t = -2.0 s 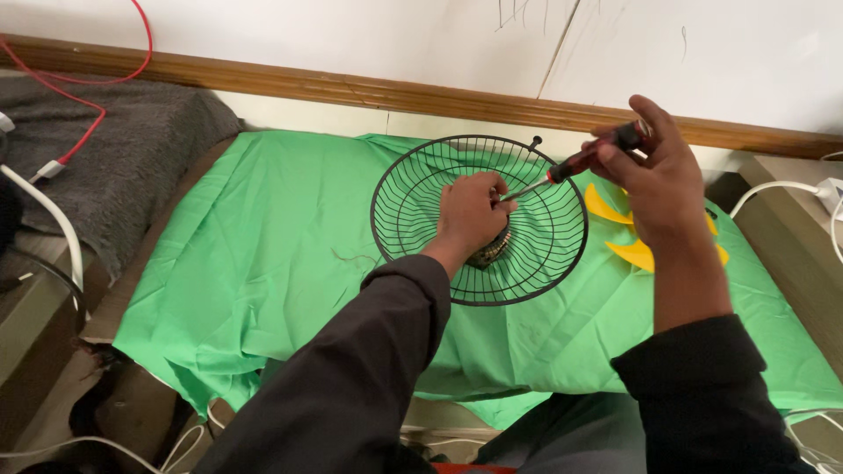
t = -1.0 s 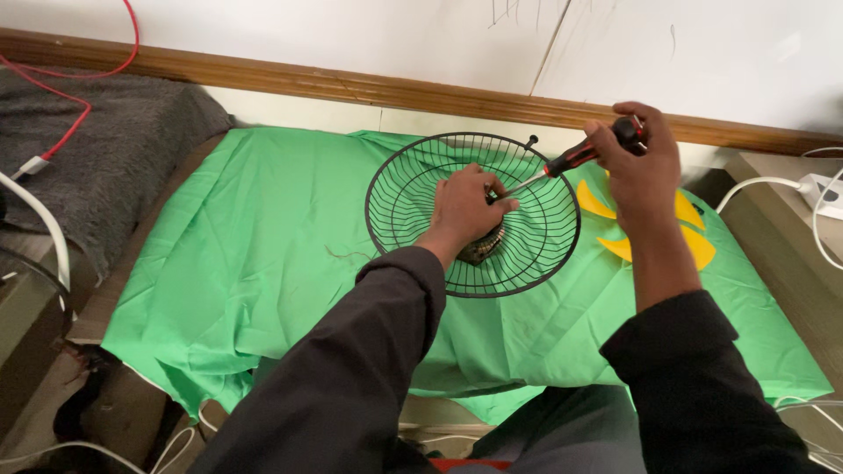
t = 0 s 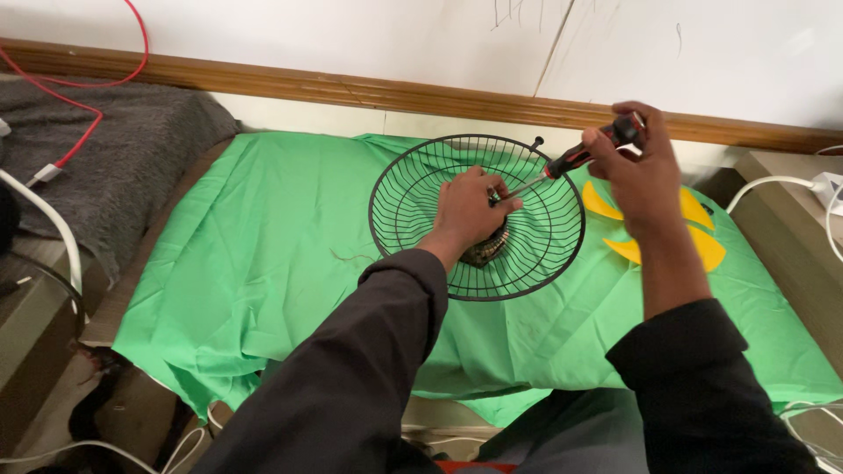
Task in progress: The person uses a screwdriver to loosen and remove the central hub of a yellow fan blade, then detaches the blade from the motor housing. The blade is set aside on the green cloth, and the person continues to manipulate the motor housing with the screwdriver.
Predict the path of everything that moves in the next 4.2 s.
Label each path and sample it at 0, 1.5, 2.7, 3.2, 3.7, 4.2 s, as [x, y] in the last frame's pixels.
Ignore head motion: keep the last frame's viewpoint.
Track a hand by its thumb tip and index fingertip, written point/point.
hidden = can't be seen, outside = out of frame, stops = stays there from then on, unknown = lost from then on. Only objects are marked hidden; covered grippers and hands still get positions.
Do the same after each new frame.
right hand: [587, 138]/[618, 103] [585, 146]/[604, 117] [586, 148]/[611, 104] [592, 139]/[609, 92] [595, 135]/[611, 82] [587, 129]/[610, 90]

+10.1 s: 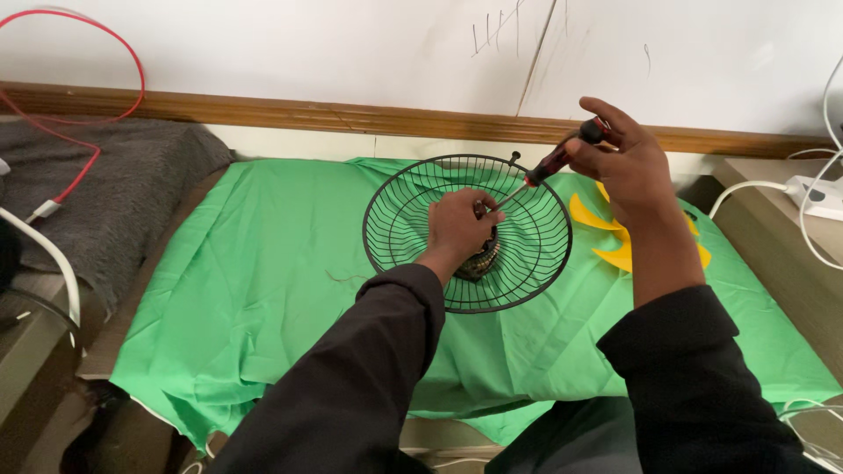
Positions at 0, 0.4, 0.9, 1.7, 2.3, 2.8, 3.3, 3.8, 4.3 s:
right hand: [571, 145]/[581, 102] [568, 142]/[580, 97] [566, 145]/[581, 103] [569, 156]/[582, 105] [575, 162]/[590, 109] [571, 159]/[595, 100] [579, 127]/[578, 106] [587, 124]/[585, 99] [582, 133]/[594, 92]

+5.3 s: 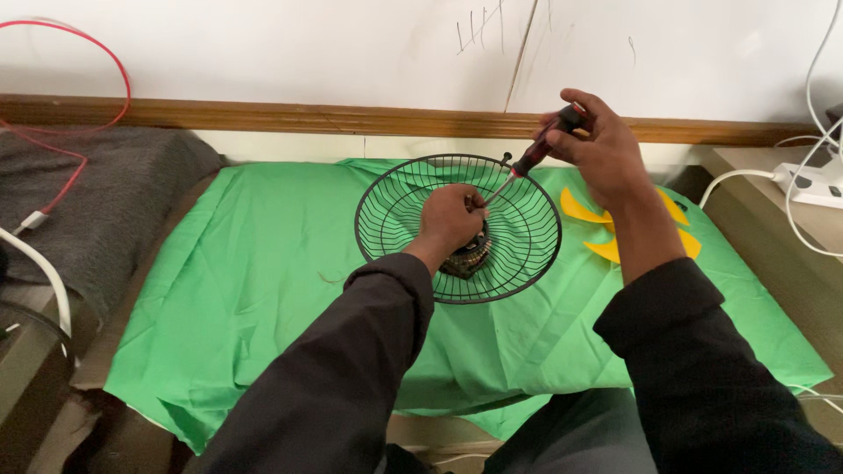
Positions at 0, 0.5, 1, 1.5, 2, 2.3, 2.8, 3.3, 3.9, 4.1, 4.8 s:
left hand: [487, 214]/[481, 207] [496, 225]/[477, 206] [486, 247]/[475, 200] [490, 237]/[467, 205] [488, 226]/[477, 204] [478, 212]/[476, 202] [481, 206]/[476, 205] [488, 205]/[476, 205] [493, 208]/[477, 205] [489, 208]/[479, 208] [485, 207]/[476, 203]
right hand: [553, 134]/[563, 94] [541, 135]/[562, 93] [539, 141]/[565, 89] [536, 143]/[559, 91] [529, 137]/[545, 89] [542, 138]/[557, 97] [552, 132]/[558, 112] [543, 137]/[546, 107] [539, 139]/[568, 119] [543, 144]/[570, 130] [551, 136]/[563, 108]

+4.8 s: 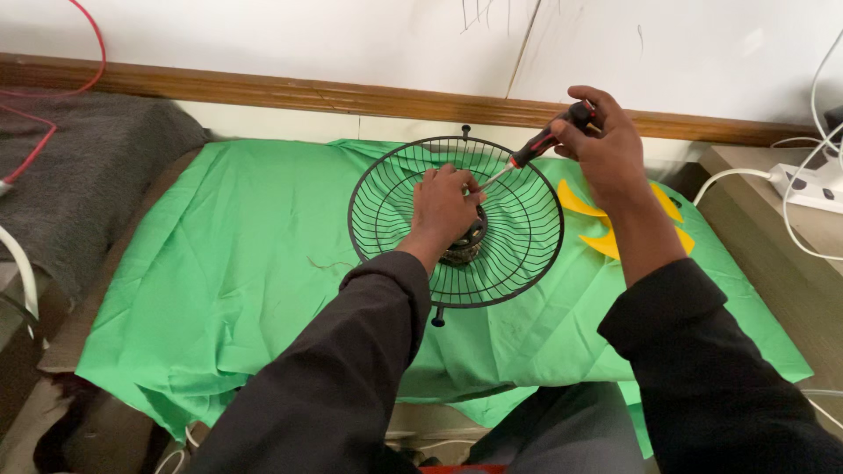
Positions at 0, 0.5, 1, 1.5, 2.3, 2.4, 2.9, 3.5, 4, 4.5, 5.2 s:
right hand: [555, 125]/[568, 96] [550, 128]/[567, 104] [552, 129]/[561, 105] [549, 127]/[564, 97] [558, 134]/[570, 102] [560, 132]/[569, 95] [552, 128]/[565, 91] [546, 137]/[568, 117] [547, 131]/[567, 116] [549, 129]/[569, 111] [550, 134]/[566, 96]

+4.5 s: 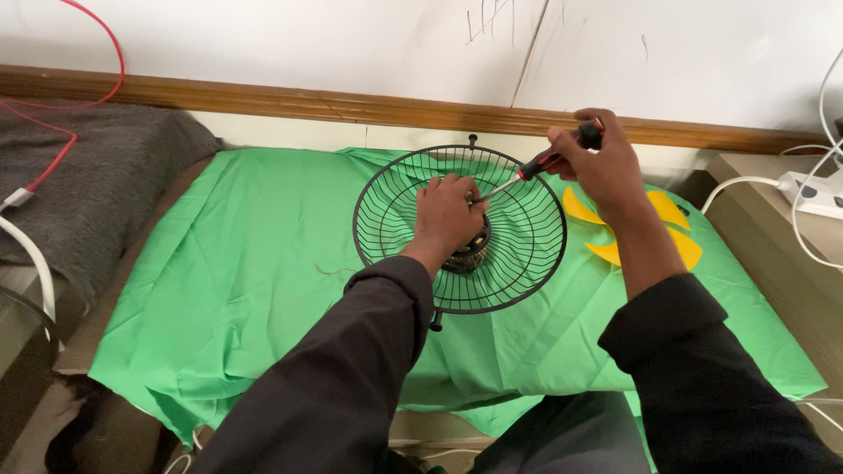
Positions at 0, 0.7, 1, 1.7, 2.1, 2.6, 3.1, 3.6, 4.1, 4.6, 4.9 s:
right hand: [553, 137]/[573, 119] [554, 142]/[570, 104] [551, 137]/[568, 116] [557, 135]/[566, 94] [545, 135]/[566, 109] [558, 134]/[570, 107] [553, 128]/[565, 94] [558, 134]/[565, 91] [557, 132]/[570, 96] [536, 140]/[562, 96] [542, 132]/[560, 98]

